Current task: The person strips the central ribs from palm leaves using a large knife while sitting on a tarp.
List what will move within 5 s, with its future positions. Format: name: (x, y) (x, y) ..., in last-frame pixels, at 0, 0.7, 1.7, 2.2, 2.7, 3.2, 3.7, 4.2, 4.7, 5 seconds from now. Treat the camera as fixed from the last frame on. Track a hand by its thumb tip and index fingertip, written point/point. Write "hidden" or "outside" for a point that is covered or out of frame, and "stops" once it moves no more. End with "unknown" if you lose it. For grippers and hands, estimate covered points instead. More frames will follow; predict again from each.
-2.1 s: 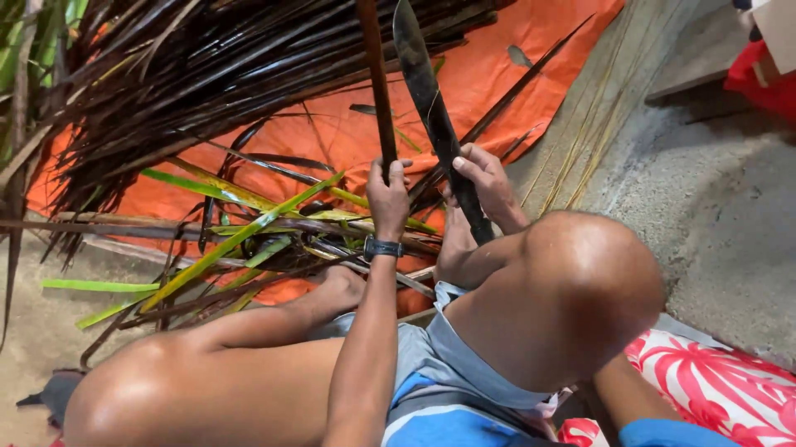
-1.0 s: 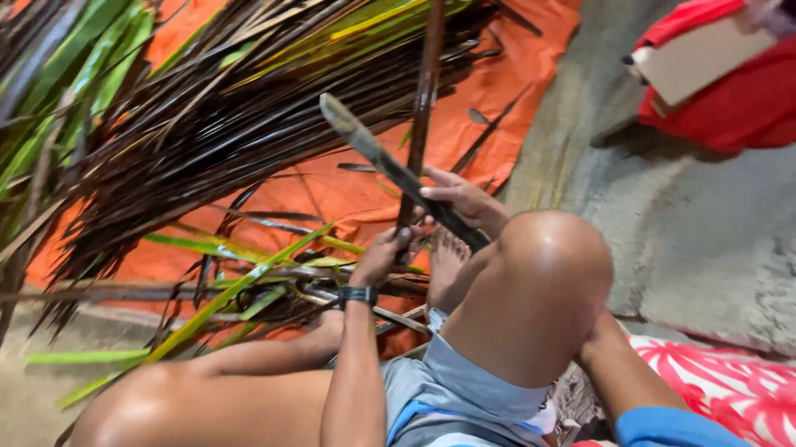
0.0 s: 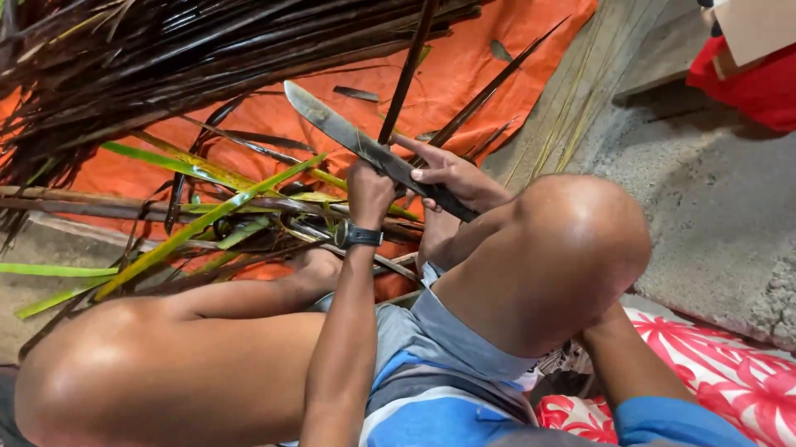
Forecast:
large knife: (377, 154) (384, 135) (468, 93) (485, 84) (471, 96) (383, 133) (454, 94) (506, 81) (384, 144) (393, 135)
dark brown palm leaf: (408, 68) (467, 75) (479, 78) (471, 87) (475, 75) (465, 80) (457, 84) (474, 100) (446, 94) (442, 94)
left hand: (391, 161)/(389, 170) (405, 179)/(401, 162) (382, 151)/(385, 161) (381, 149)/(385, 154) (393, 144)/(401, 134) (386, 153)/(399, 158) (385, 144)/(405, 135) (372, 163)/(385, 170) (383, 162)/(392, 145) (386, 159)/(394, 147)
right hand: (409, 175)/(392, 136) (407, 159)/(398, 133) (470, 102)/(464, 90) (486, 87)/(479, 69) (476, 111)/(466, 66) (417, 160)/(403, 129) (463, 114)/(455, 64) (505, 82)/(507, 47) (425, 164)/(410, 136) (427, 160)/(411, 132)

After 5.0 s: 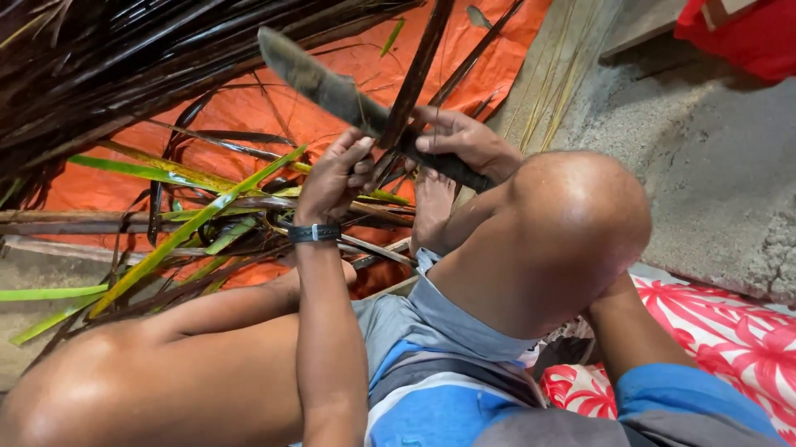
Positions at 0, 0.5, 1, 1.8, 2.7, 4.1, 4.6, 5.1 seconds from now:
large knife: (373, 118) (435, 52) (519, 10) (380, 91) (471, 96) (491, 55) (383, 97) (407, 76)
dark brown palm leaf: (420, 68) (430, 57) (490, 54) (414, 87) (407, 121) (470, 85) (465, 84) (448, 67)
left hand: (369, 144)/(377, 130) (355, 146)/(367, 137) (350, 161)/(361, 159) (387, 111)/(391, 105) (341, 122)/(340, 116) (349, 126)/(353, 113) (375, 107)/(388, 109) (381, 123)/(393, 142)
right hand: (412, 142)/(393, 113) (458, 85)/(438, 34) (520, 23)/outside (412, 131)/(401, 90) (467, 74)/(464, 43) (495, 69)/(497, 20) (422, 134)/(400, 82) (436, 126)/(428, 87)

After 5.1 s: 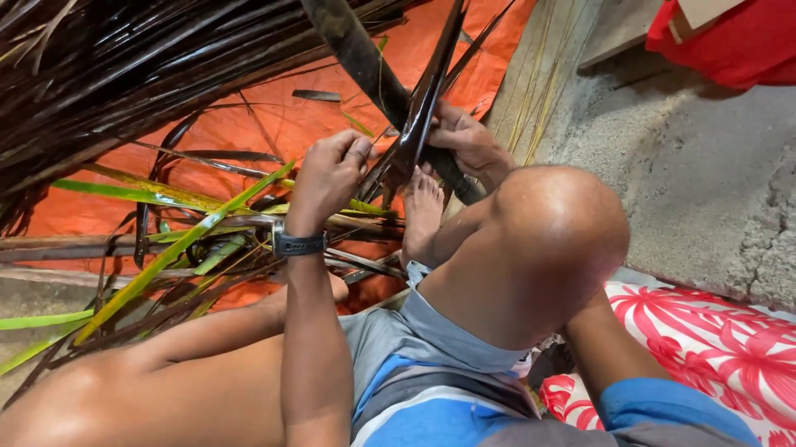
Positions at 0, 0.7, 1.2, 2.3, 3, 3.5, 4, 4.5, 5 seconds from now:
large knife: (391, 97) (470, 65) (511, 62) (435, 92) (443, 90) (423, 97) (475, 42) (486, 25) (350, 91)
dark brown palm leaf: (430, 87) (454, 102) (415, 132) (310, 98) (316, 114) (313, 194) (240, 202) hidden hidden
thin palm leaf rib: (379, 81) (402, 92) (392, 97) (480, 89) (480, 74) (457, 71) (433, 44) (324, 26) outside
bunch of green and brown leaf scraps: (189, 242) (189, 242) (189, 242) (189, 242) (189, 242) (208, 257) (187, 250) stops
left hand: (366, 144)/(379, 162) (325, 161)/(330, 180) (233, 157)/(246, 165) (401, 107)/(407, 115) (331, 161)/(356, 145) (301, 215)/(284, 200) (351, 164)/(355, 170) (329, 143)/(340, 137) (347, 114)/(362, 118)
right hand: (422, 144)/(412, 107) (471, 72)/(471, 22) (511, 34)/(509, 17) (426, 83)/(420, 78) (433, 91)/(439, 90) (411, 90)/(417, 88) outside outside (389, 103)/(353, 61)

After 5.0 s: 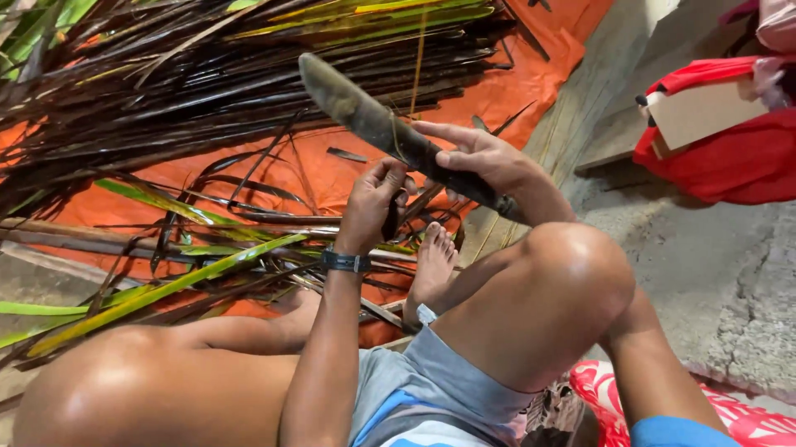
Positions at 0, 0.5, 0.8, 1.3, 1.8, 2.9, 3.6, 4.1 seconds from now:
large knife: (408, 144) (412, 137) (418, 121) (417, 128) (401, 175) (506, 104) (399, 163) (499, 95)
thin palm leaf rib: (418, 68) (433, 69) (433, 72) (440, 67) (438, 86) (457, 95) (438, 98) (463, 98)
left hand: (400, 161)/(409, 167) (409, 161)/(416, 161) (403, 168)/(416, 166) (398, 175)/(412, 174) (390, 181)/(398, 172) (399, 180)/(407, 177) (396, 186)/(407, 181) (401, 187)/(411, 188)
right hand: (438, 158)/(414, 123) (434, 160)/(408, 127) (438, 143)/(415, 111) (436, 152)/(415, 117) (433, 193)/(401, 154) (504, 94)/(495, 66) (434, 182)/(406, 143) (508, 112)/(490, 60)

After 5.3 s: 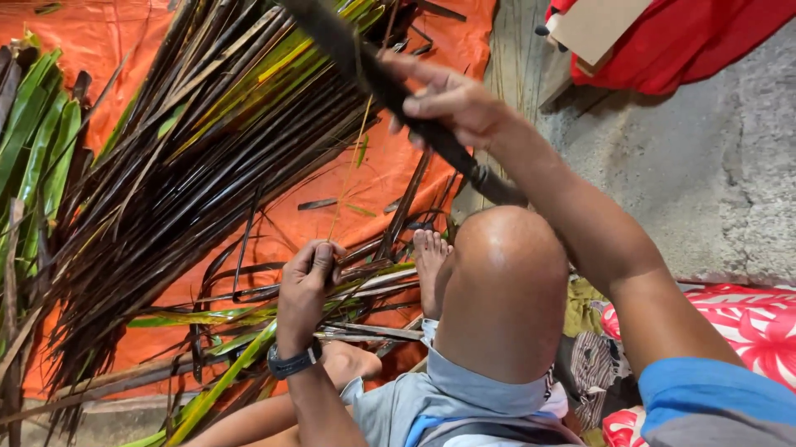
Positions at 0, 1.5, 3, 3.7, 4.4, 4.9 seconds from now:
large knife: (388, 92) (341, 162) (399, 102) (335, 212) (337, 196) (353, 148)
thin palm leaf rib: (364, 124) (345, 109) (357, 120) (361, 116) (359, 118) (367, 108)
left hand: (328, 245)/(346, 258) (328, 220)/(346, 217) (321, 235)/(336, 231) (330, 230)/(340, 216) (332, 221)/(345, 213) (329, 235)/(343, 228)
right hand: (403, 116)/(372, 61) (379, 181)/(345, 143) (401, 110)/(381, 60) (375, 219)/(339, 195) (381, 209)/(341, 178) (391, 174)/(356, 132)

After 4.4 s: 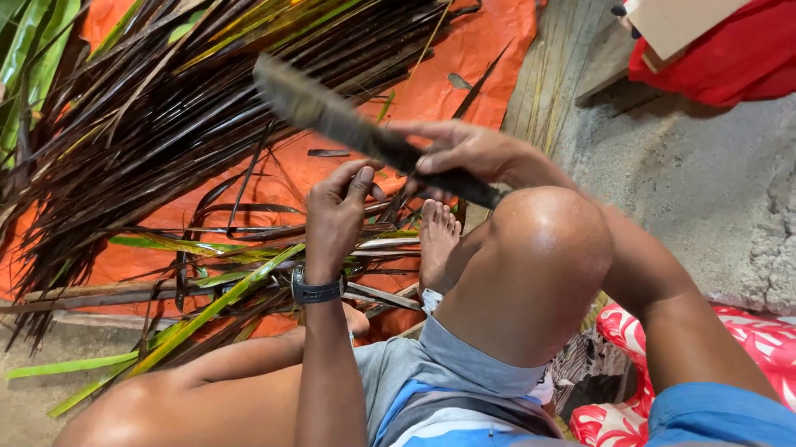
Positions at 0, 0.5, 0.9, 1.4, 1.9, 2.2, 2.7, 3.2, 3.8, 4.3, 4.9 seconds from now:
large knife: (376, 143) (406, 93) (473, 66) (395, 113) (385, 131) (433, 92) (404, 111) (401, 104) (516, 64) (445, 72) (421, 69)
thin palm leaf rib: (420, 60) (431, 49) (429, 69) (431, 75) (414, 96) (405, 105) (413, 88) (430, 72) (466, 78) (462, 50) (449, 48)
left hand: (367, 169)/(381, 163) (359, 183)/(375, 179) (343, 193)/(359, 193) (377, 158)/(384, 161) (371, 156)/(382, 156) (370, 163)/(378, 162) (360, 171)/(370, 161) (360, 180)/(371, 168) (317, 206)/(328, 195) (376, 192)/(388, 178) (426, 157)/(427, 143)
right hand: (420, 166)/(383, 124) (441, 130)/(410, 75) (482, 80)/(463, 19) (435, 154)/(400, 103) (432, 161)/(398, 116) (458, 124)/(431, 59) (437, 147)/(406, 94) (440, 142)/(416, 93) (517, 63)/outside (474, 115)/(453, 53) (455, 113)/(434, 50)

